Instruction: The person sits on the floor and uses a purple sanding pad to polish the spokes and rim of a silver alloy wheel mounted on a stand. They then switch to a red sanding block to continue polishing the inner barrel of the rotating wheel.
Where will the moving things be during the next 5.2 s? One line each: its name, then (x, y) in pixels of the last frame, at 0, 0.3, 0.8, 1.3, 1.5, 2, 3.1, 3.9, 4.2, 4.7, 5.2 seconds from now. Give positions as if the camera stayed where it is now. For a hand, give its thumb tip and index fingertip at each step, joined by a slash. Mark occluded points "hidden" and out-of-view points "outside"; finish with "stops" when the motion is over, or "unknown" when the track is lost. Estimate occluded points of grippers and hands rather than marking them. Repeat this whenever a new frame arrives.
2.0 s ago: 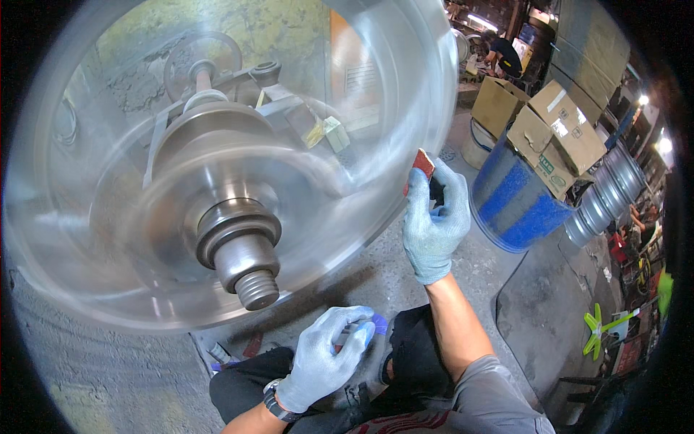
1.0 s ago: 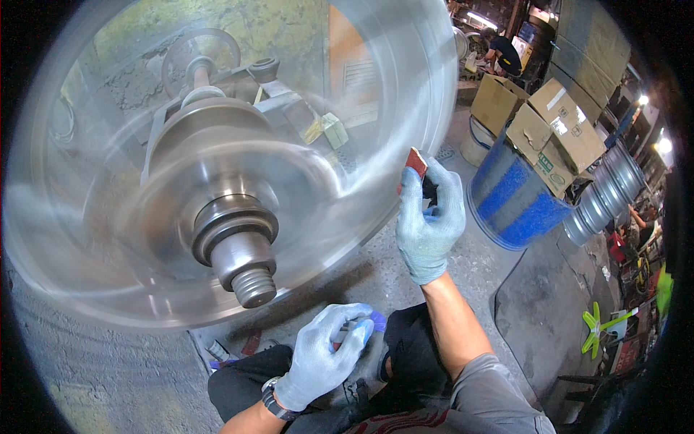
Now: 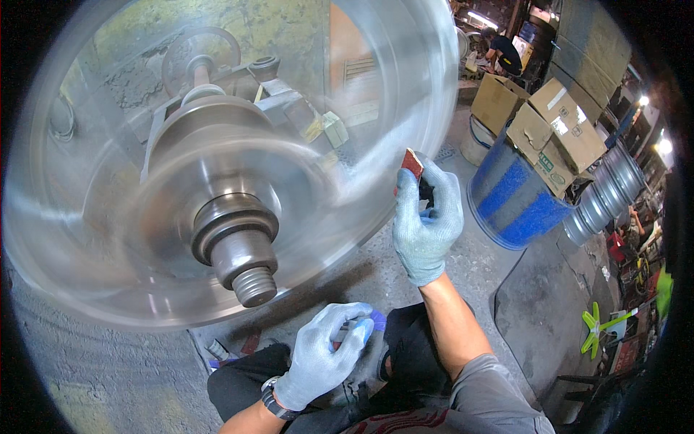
red sanding block: (410, 169) (407, 170) (406, 171) (402, 171) (401, 171) (395, 175) (385, 179) (376, 182) (378, 180) (385, 178) (392, 176)
right hand: (403, 178)/(413, 159) (402, 179)/(411, 160) (399, 179)/(409, 161) (397, 179)/(406, 162) (397, 181)/(404, 163) (391, 183)/(400, 165) (382, 188)/(390, 170) (373, 193)/(380, 174) (375, 192)/(383, 171) (380, 190)/(389, 169) (387, 188)/(396, 167)

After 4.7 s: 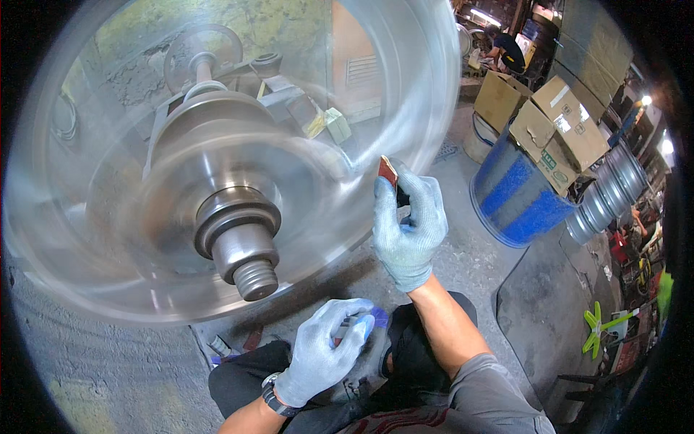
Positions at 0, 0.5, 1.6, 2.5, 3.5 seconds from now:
red sanding block: (387, 175) (394, 173) (408, 166) (419, 162) (432, 157)
right hand: (382, 186)/(391, 166) (389, 184)/(398, 163) (402, 176)/(411, 157) (413, 171)/(423, 154) (429, 165)/(437, 148)

